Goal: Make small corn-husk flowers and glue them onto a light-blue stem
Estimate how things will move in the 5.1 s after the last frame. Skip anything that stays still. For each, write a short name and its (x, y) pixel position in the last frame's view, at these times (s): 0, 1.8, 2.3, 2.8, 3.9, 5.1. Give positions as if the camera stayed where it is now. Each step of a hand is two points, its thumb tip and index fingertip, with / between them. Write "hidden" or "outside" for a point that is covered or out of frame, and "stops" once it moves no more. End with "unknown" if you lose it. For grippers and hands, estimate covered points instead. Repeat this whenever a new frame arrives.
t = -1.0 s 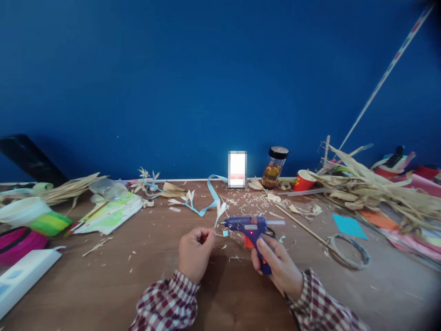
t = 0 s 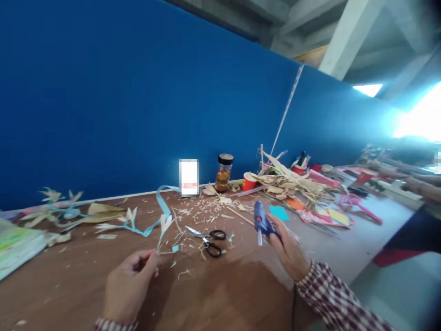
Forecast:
blue hot glue gun: (263, 222) (288, 235) (292, 237) (294, 228) (266, 225) (259, 229)
right hand: (274, 234)/(269, 216) (203, 268)/(204, 257) (301, 246)/(298, 237) (310, 244)/(307, 238) (284, 237)/(277, 231) (178, 247)/(178, 246)

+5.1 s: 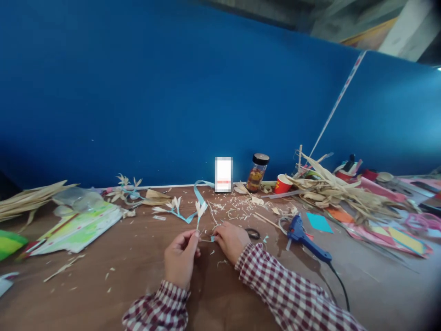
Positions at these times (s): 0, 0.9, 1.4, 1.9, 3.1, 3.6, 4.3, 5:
small corn-husk flower: (201, 211) (204, 213) (217, 217) (217, 219) (220, 221) (219, 222) stops
small light-blue ribbon piece: (214, 238) (245, 214) (220, 231) (219, 233) stops
left hand: (198, 233)/(197, 232) (203, 234)/(203, 236) (215, 241)/(215, 244) (215, 242)/(215, 245) (218, 243)/(218, 245) stops
right hand: (216, 237)/(215, 236) (247, 213)/(246, 211) (222, 232)/(223, 230) (220, 232)/(224, 231) (219, 235)/(219, 235) (219, 234)/(219, 235) (219, 235)/(218, 234) (223, 230)/(219, 231)

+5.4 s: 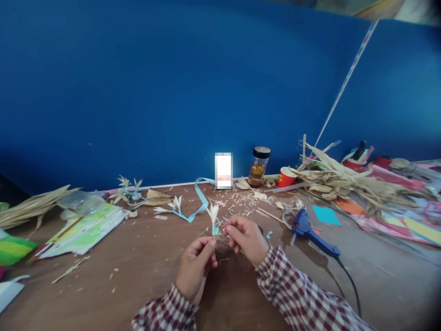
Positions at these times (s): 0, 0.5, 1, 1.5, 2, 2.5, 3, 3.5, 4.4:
small corn-husk flower: (213, 216) (220, 220) (220, 221) (222, 223) (223, 225) (221, 224) (221, 224) (225, 226) (227, 224)
small light-blue ribbon piece: (216, 231) (220, 235) stops
left hand: (216, 241)/(217, 243) (221, 244)/(221, 247) (220, 245)/(221, 249) (220, 245)/(220, 248) (218, 247)/(220, 253) (219, 247)/(220, 252) (217, 247)/(219, 251) (221, 249)/(221, 255) (218, 246)/(219, 234)
right hand: (227, 226)/(225, 226) (220, 235)/(220, 237) (219, 238)/(220, 237) (221, 235)/(221, 236) (221, 237)/(222, 241) (220, 238)/(220, 241) (222, 237)/(219, 241) (225, 231)/(221, 231) (225, 227)/(224, 230)

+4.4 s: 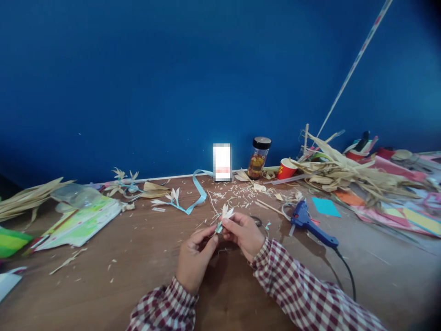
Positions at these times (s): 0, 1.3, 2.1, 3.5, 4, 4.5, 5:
small corn-husk flower: (225, 216) (227, 221) (227, 222) (225, 223) (225, 224) (225, 228) (225, 220)
left hand: (216, 237)/(217, 226) (216, 236)/(217, 231) (218, 237)/(221, 234) (218, 237)/(219, 237) (216, 234)/(217, 236) (216, 239)/(215, 237) (217, 234)/(218, 231)
right hand: (223, 219)/(222, 222) (220, 232)/(217, 228) (219, 232)/(217, 231) (218, 229)/(217, 236) (217, 231)/(216, 233) (219, 235)/(215, 233) (222, 227)/(221, 228)

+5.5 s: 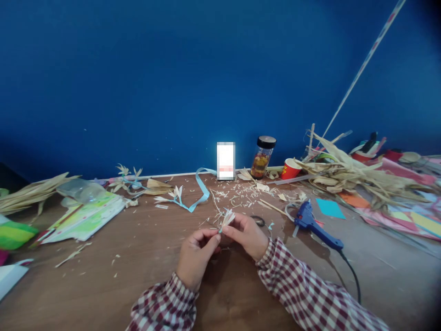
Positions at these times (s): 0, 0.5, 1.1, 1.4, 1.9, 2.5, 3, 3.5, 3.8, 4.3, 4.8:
left hand: (220, 236)/(219, 234) (220, 236)/(220, 227) (221, 234)/(221, 233) (222, 236)/(223, 237) (221, 233)/(226, 240) (224, 237)/(226, 244) (223, 236)/(228, 243) (224, 236)/(226, 241) (225, 237)/(227, 241) (222, 233)/(225, 240) (227, 239)/(229, 244)

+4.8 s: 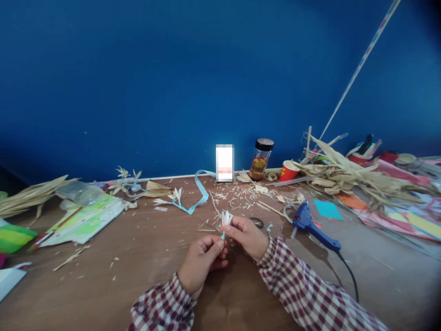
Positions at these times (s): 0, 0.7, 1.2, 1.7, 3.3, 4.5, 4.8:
blue hot glue gun: (307, 222) (307, 222) (307, 222) (307, 222) (307, 222) (352, 204) (286, 214)
small corn-husk flower: (226, 221) (229, 218) (225, 218) (226, 218) (214, 211) stops
small light-blue ribbon piece: (223, 235) (225, 231) (223, 233) (221, 229) (212, 223) stops
left hand: (226, 240)/(227, 246) (225, 241)/(226, 241) (224, 239)/(223, 238) (219, 237)/(218, 230) (213, 233)/(210, 225) stops
right hand: (224, 227)/(222, 232) (228, 221)/(223, 226) (225, 226)/(225, 229) (224, 224)/(224, 228) (310, 272)/(301, 259) (362, 214)/(347, 212) (296, 215)/(285, 224)

